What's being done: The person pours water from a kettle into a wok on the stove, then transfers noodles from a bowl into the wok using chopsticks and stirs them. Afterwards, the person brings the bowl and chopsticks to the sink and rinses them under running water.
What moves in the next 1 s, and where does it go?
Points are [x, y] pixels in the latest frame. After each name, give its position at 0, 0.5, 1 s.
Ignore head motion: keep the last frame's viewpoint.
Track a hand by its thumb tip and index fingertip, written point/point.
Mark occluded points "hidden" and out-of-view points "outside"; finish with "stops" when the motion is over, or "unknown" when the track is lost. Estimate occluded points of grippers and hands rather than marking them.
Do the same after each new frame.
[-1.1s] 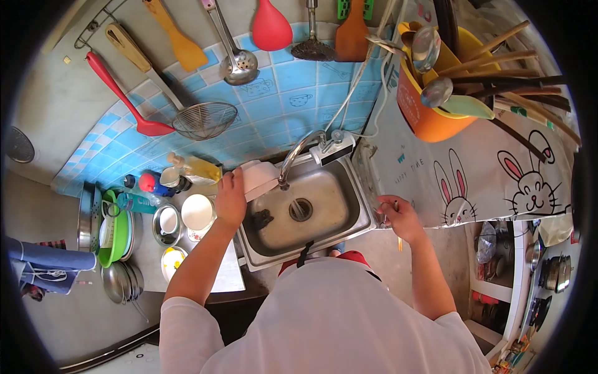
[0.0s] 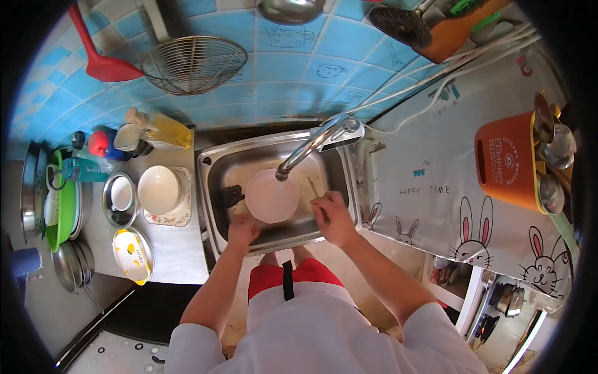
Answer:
pair of wooden chopsticks: [318, 199] [272, 207] [279, 205]
left hand: [253, 217]/[248, 212] [240, 274]/[238, 268] [230, 287]/[227, 281]
right hand: [317, 208]/[316, 202] [276, 225]/[276, 220] [308, 181]/[306, 176]

